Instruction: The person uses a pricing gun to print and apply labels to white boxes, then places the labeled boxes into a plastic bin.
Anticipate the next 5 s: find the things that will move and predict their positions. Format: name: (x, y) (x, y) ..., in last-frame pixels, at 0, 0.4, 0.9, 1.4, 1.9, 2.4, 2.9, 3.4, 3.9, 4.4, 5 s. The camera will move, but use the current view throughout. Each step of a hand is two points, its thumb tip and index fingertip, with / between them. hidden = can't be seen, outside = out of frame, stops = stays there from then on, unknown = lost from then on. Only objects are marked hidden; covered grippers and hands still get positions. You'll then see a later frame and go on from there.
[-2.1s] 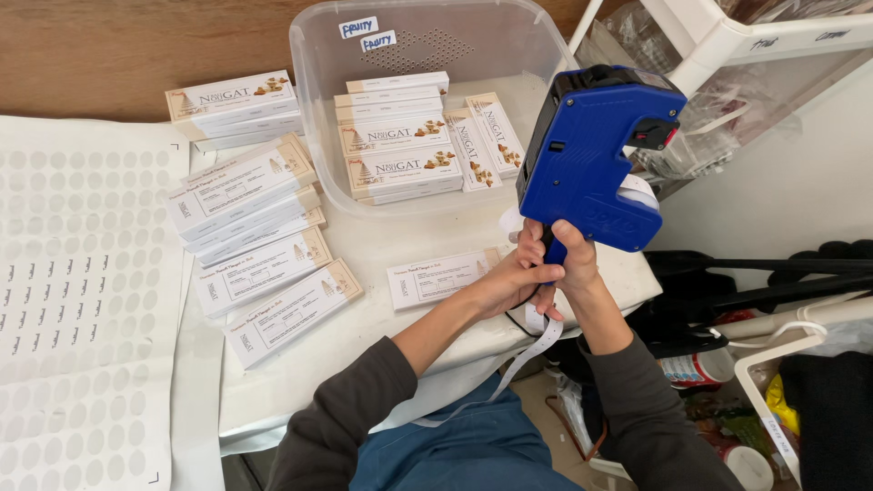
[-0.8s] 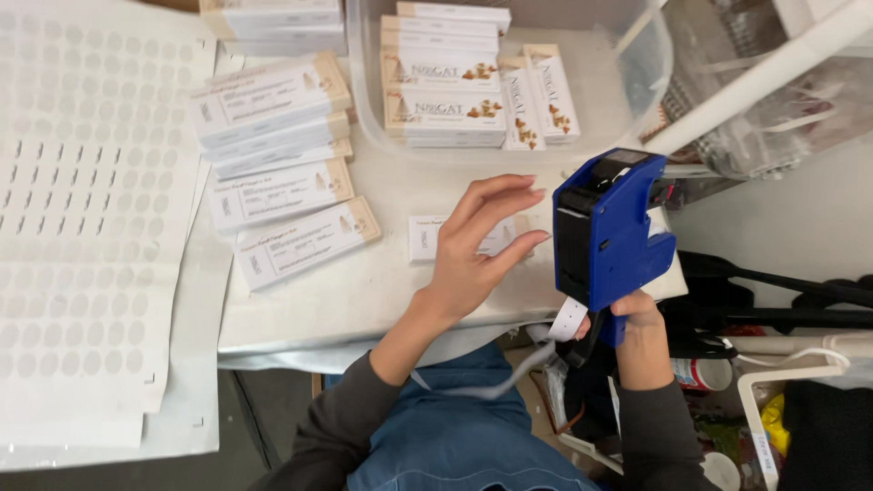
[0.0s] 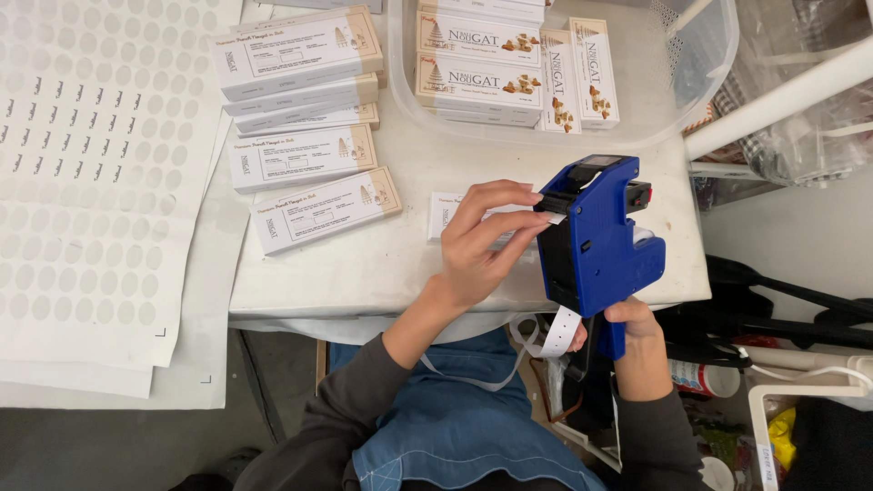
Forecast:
blue pricing gun: (597, 239) (633, 264) (643, 224) stops
small white label sticker: (554, 218) (547, 271) (553, 250) (532, 276) (492, 283) (475, 220) (488, 229) (480, 229) (468, 229) (469, 229) hidden
left hand: (546, 219)/(547, 214) (545, 274)/(538, 280) (545, 240)/(541, 248) (526, 269)/(518, 274) (480, 278)/(478, 278) (471, 230)/(467, 232) (470, 230)/(471, 237) (468, 229)/(462, 234) (457, 248)/(453, 221) (451, 242)/(458, 234) (455, 240)/(459, 233)
right hand: (612, 312)/(586, 300) (643, 313)/(619, 311) (655, 257)/(661, 299) (608, 265)/(603, 258) (485, 264)/(479, 274) (483, 220)/(479, 211) (503, 218)/(498, 218) (489, 225)/(488, 227) (481, 227)/(478, 228) (480, 227)/(479, 229) (473, 225)/(479, 231)

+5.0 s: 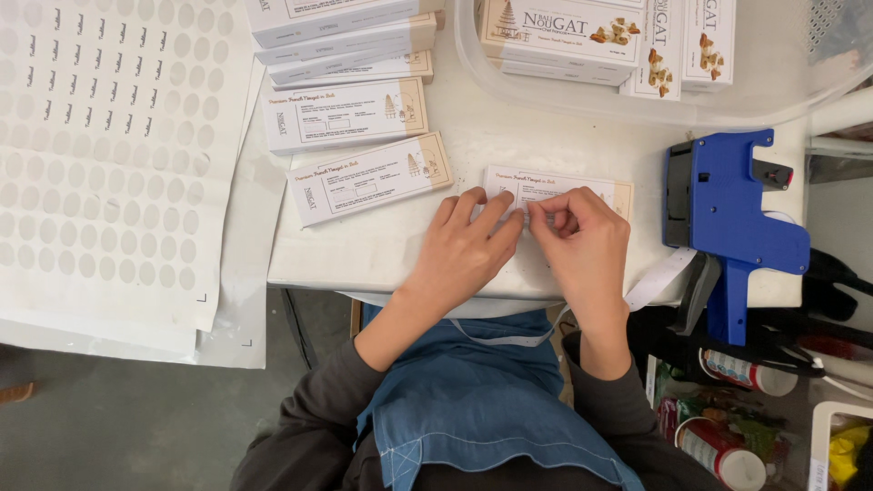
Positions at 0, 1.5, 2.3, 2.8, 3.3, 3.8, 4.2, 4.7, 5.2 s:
white nougat box: (558, 192) (424, 152) (342, 105) stops
white nougat box: (561, 27) (561, 27) (561, 27) (561, 27) (561, 27) (561, 27) (572, 34) (573, 38) outside
left hand: (511, 223)/(517, 216) (383, 208)/(332, 158) (307, 156)/(232, 114) (471, 141)/(449, 74) outside outside (570, 70)/(575, 2) (579, 80)/outside (699, 69)/outside
right hand: (534, 206)/(540, 215) (447, 194)/(489, 108) (358, 194)/(404, 103) (555, 136)/(560, 90) (685, 13)/outside (654, 33)/outside (673, 24)/outside (659, 19)/outside (691, 86)/outside

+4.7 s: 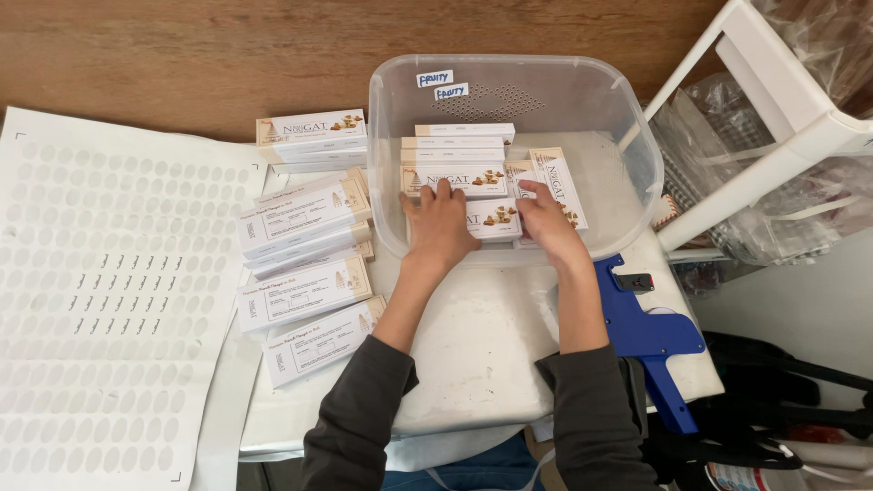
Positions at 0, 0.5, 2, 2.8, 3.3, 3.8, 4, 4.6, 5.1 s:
blue pricing gun: (637, 325) (637, 325) (637, 325) (624, 315) (733, 346) (661, 319) (666, 324) (711, 284) (666, 289)
white nougat box: (469, 218) (491, 189) (474, 331) (484, 337) stops
left hand: (474, 245)/(458, 199) (515, 236)/(480, 181) (448, 363)/(418, 322) (616, 395)/(601, 391) (679, 409)/(650, 328) (653, 369)/(636, 320) (663, 371)/(635, 336) (624, 428)/(609, 400) (642, 418)/(633, 410)
right hand: (518, 201)/(518, 185) (503, 249)/(495, 173) (521, 352)/(533, 315) (637, 399)/(634, 407) (660, 405)/(669, 410) (606, 396)/(605, 375) (605, 395)/(594, 357) (650, 378)/(632, 333) (620, 368)/(599, 331)

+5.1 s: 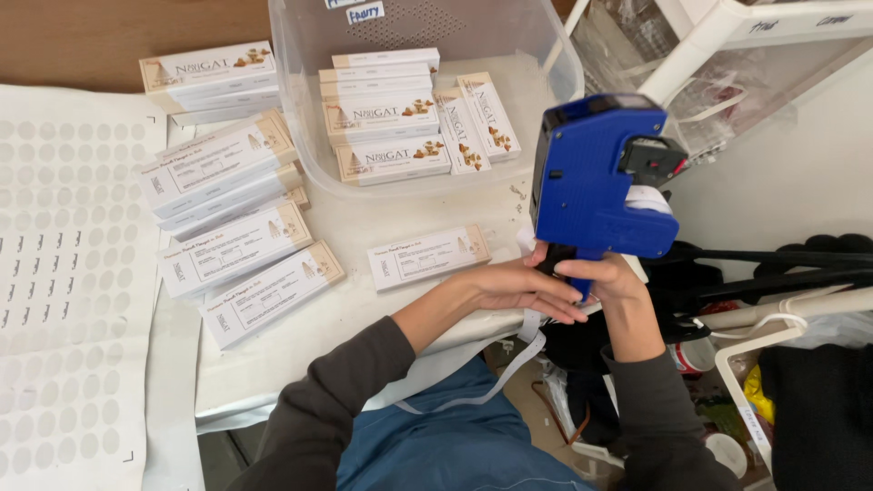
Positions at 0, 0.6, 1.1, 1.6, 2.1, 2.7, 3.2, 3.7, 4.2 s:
left hand: (581, 300)/(573, 296) (578, 287)/(587, 301) (584, 289)/(571, 297) (592, 308)/(576, 270) (593, 298)/(574, 272) (595, 296)/(571, 273) (593, 293)/(572, 269) (590, 295)/(575, 280) (532, 317)/(524, 317)
right hand: (560, 265)/(539, 236) (566, 250)/(541, 241) (596, 243)/(549, 243) (583, 243)/(558, 251) (567, 246)/(555, 258) (568, 245)/(561, 254) (564, 245)/(560, 251) (563, 246)/(548, 254) (582, 272)/(563, 276)

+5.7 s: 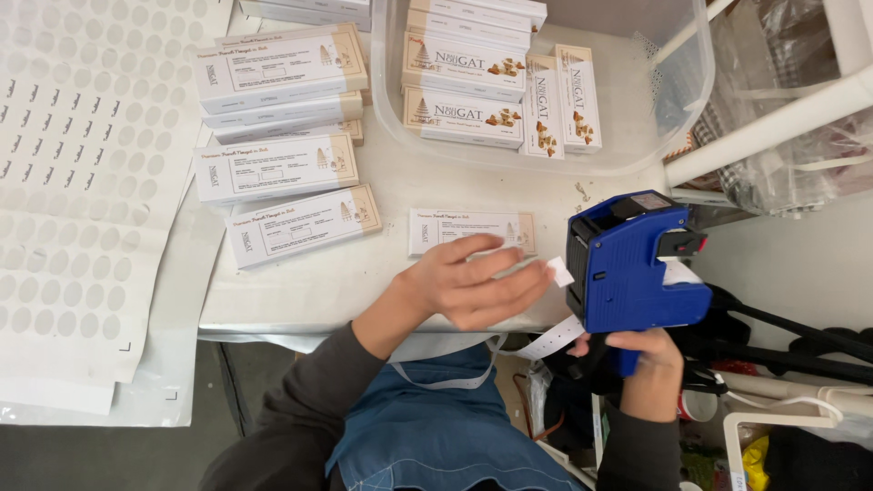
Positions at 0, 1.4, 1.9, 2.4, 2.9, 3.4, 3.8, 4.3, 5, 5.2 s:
blue pricing gun: (630, 270) (606, 254) stops
small white label sticker: (559, 271) (494, 282) (483, 276) (465, 241) (446, 239) (453, 252) (452, 254) (454, 246) stops
left hand: (547, 272)/(545, 276) (480, 277)/(474, 285) (468, 273)/(467, 279) (451, 246)/(450, 239) (434, 235)/(435, 241) (444, 242)/(440, 251) (442, 245)/(438, 254) (439, 241)/(439, 246) (439, 264)/(433, 227) (434, 257)/(432, 233)
right hand: (625, 334)/(599, 318) (528, 276)/(515, 276) (490, 260)/(492, 273) (480, 235)/(474, 240) (462, 245)/(455, 237) (452, 259)/(455, 241) (452, 259)/(455, 245) (463, 247)/(466, 250) (461, 238)/(458, 240) (462, 237)/(460, 238)

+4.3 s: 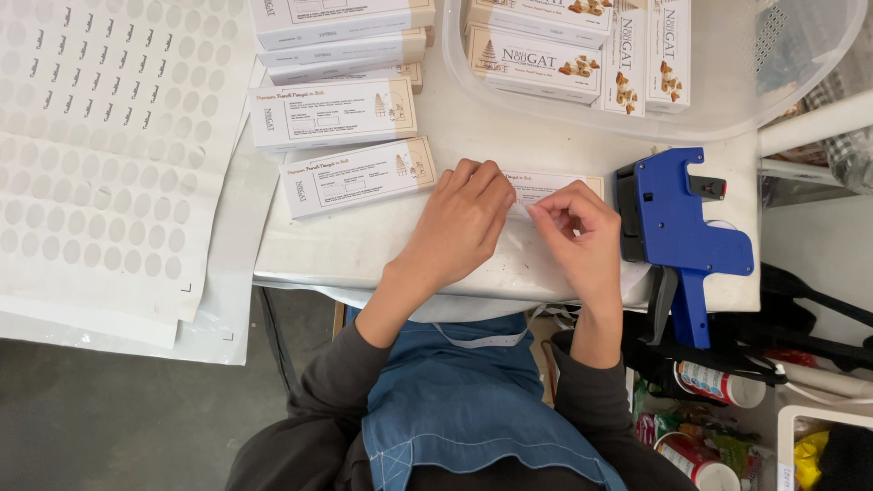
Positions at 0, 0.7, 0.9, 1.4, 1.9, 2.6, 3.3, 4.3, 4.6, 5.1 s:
white nougat box: (540, 192) (540, 192) (540, 192) (540, 192) (540, 192) (540, 192) (540, 192) (540, 192) (539, 195) (499, 193)
small white label sticker: (521, 206) (512, 204) (511, 203) (510, 203) (511, 204) (511, 203) (510, 203) (515, 199) (511, 201) (477, 202)
left hand: (507, 200)/(505, 205) (501, 224)/(500, 183) (497, 217)/(498, 190) (499, 215)/(499, 202) (499, 214)/(499, 208) (502, 217)/(502, 209) (504, 216)/(504, 207) (500, 211)/(490, 196) (505, 221)/(474, 155) (465, 213)/(436, 170)
right hand: (530, 207)/(534, 211) (528, 197)/(523, 199) (529, 196)/(525, 197) (527, 196)/(526, 200) (526, 198)/(526, 200) (526, 199)/(527, 201) (523, 199)/(528, 200) (522, 221)/(536, 192) (561, 227)/(623, 182) (538, 224)/(596, 179)

